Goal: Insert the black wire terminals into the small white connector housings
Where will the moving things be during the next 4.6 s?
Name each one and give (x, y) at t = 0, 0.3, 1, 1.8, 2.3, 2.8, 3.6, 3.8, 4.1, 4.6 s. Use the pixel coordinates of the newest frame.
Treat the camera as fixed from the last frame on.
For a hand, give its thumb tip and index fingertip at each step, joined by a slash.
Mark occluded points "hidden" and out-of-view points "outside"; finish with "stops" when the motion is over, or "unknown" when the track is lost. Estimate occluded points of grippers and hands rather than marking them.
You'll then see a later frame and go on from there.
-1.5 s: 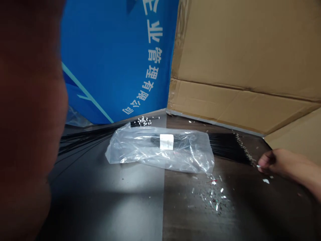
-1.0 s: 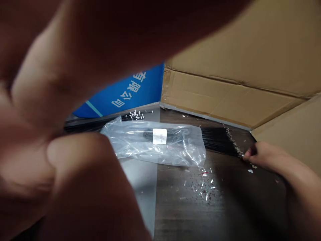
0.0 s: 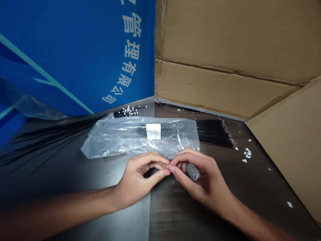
small white connector housing: (170, 167) (169, 166) (168, 160) (168, 161) (168, 161) (169, 165) (168, 165) (168, 167) stops
thin black wire with metal terminals: hidden hidden (211, 133) (223, 118) hidden hidden (234, 193) (235, 195) (237, 196) (233, 192)
left hand: (169, 172)/(171, 166) (172, 170)/(170, 171) (171, 164)/(170, 159) (172, 166)/(170, 160) (173, 167)/(172, 161) (175, 171)/(172, 164) (171, 170)/(171, 164) (171, 171)/(170, 167) (170, 170)/(170, 167) (171, 173)/(170, 168)
right hand: (173, 169)/(171, 172) (179, 163)/(177, 164) (215, 135)/(211, 135) (257, 108)/(249, 105) unknown

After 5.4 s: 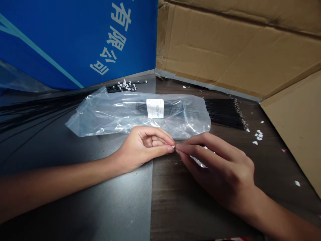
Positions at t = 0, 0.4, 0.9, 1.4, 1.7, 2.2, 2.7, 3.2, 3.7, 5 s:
small white connector housing: (174, 146) (174, 146) (174, 147) (173, 147) (174, 148) (175, 150) (175, 151) (175, 152) (175, 147) (177, 154)
thin black wire with metal terminals: (261, 174) (239, 169) (217, 164) (201, 160) (276, 197) (292, 207) hidden hidden hidden hidden
left hand: (175, 150)/(174, 147) (175, 150)/(175, 148) (176, 151)/(176, 148) (174, 150)/(176, 149) (175, 152)/(175, 150) (175, 154)/(177, 152) (175, 153)/(178, 153) (174, 155)/(179, 154) (176, 151)/(178, 151) (177, 156)/(180, 159)
right hand: (186, 151)/(179, 155) (186, 151)/(179, 153) (185, 151)/(179, 153) (182, 152)/(177, 153) (174, 160)/(179, 155) (173, 164)/(181, 156) (176, 157)/(177, 157) (175, 156)/(183, 162) (176, 154)/(185, 164) (178, 168)/(184, 167)

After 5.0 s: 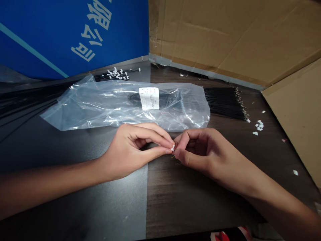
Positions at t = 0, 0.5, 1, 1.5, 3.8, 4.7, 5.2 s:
small white connector housing: (173, 148) (173, 149) (172, 151) (171, 148) (61, 5) hidden hidden
left hand: (173, 150)/(176, 153) (170, 152)/(175, 156) (170, 154)/(174, 159) (167, 149)/(172, 152) (50, 3)/(55, 9) (180, 168)/(189, 172) (174, 176)/(182, 181)
right hand: (174, 162)/(181, 162) (173, 162)/(178, 161) (169, 161)/(174, 160) (168, 161)/(175, 158) (241, 118)/(243, 118) (245, 114)/(247, 115) (256, 104)/(260, 106)

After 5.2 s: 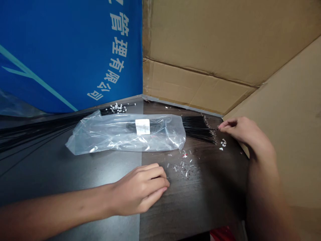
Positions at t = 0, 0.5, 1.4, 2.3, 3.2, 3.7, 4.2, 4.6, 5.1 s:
small white connector housing: (218, 129) (223, 126) (158, 158) (159, 156) (159, 156) (160, 158) (159, 160) (158, 157) (157, 158)
thin black wire with metal terminals: hidden hidden hidden (198, 118) (214, 110) (206, 122) (195, 140) (181, 162) (179, 160)
left hand: (163, 187)/(170, 191) (164, 186)/(169, 191) (158, 160)/(161, 160) (159, 156)/(160, 159) (158, 157)/(159, 158) (161, 161)/(161, 157) (162, 163)/(161, 161) (161, 162)/(162, 157) (159, 162)/(161, 159)
right hand: (218, 129)/(221, 130) (228, 127)/(224, 128) (160, 167)/(162, 158) (207, 119)/(208, 121) (233, 107)/(234, 112) unknown

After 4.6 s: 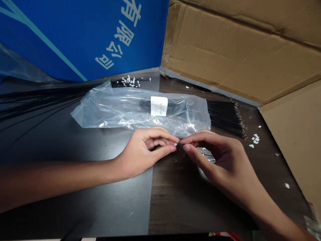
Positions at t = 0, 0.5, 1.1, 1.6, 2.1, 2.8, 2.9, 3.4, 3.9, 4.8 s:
small white connector housing: (176, 144) (175, 145) (178, 149) (176, 149) (177, 149) (176, 150) (176, 149) (176, 150) (177, 150) (177, 153)
left hand: (178, 150)/(182, 144) (177, 150)/(179, 146) (174, 151)/(183, 151) (177, 154)/(182, 149) (177, 153)/(183, 149) (177, 153)/(182, 149) (177, 153)/(183, 149) (177, 153)/(182, 149) (177, 153)/(183, 150) (177, 154)/(182, 155)
right hand: (184, 147)/(181, 148) (184, 150)/(180, 151) (179, 155)/(180, 160) (180, 156)/(182, 160) (184, 156)/(183, 162) (185, 155)/(184, 162) (185, 156)/(184, 162) (185, 156)/(184, 162) (186, 156)/(184, 162) (183, 158)/(183, 165)

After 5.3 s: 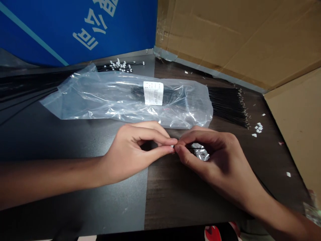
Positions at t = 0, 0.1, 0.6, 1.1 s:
small white connector housing: (172, 146) (174, 148) (174, 143) (171, 114)
thin black wire with metal terminals: (202, 149) (201, 149) (203, 149) (219, 146)
left hand: (175, 148)/(180, 150) (175, 148)/(180, 151) (173, 147)/(180, 145) (166, 116)/(163, 113)
right hand: (178, 148)/(176, 155) (178, 149)/(177, 157) (179, 147)/(178, 155) (181, 147)/(175, 136)

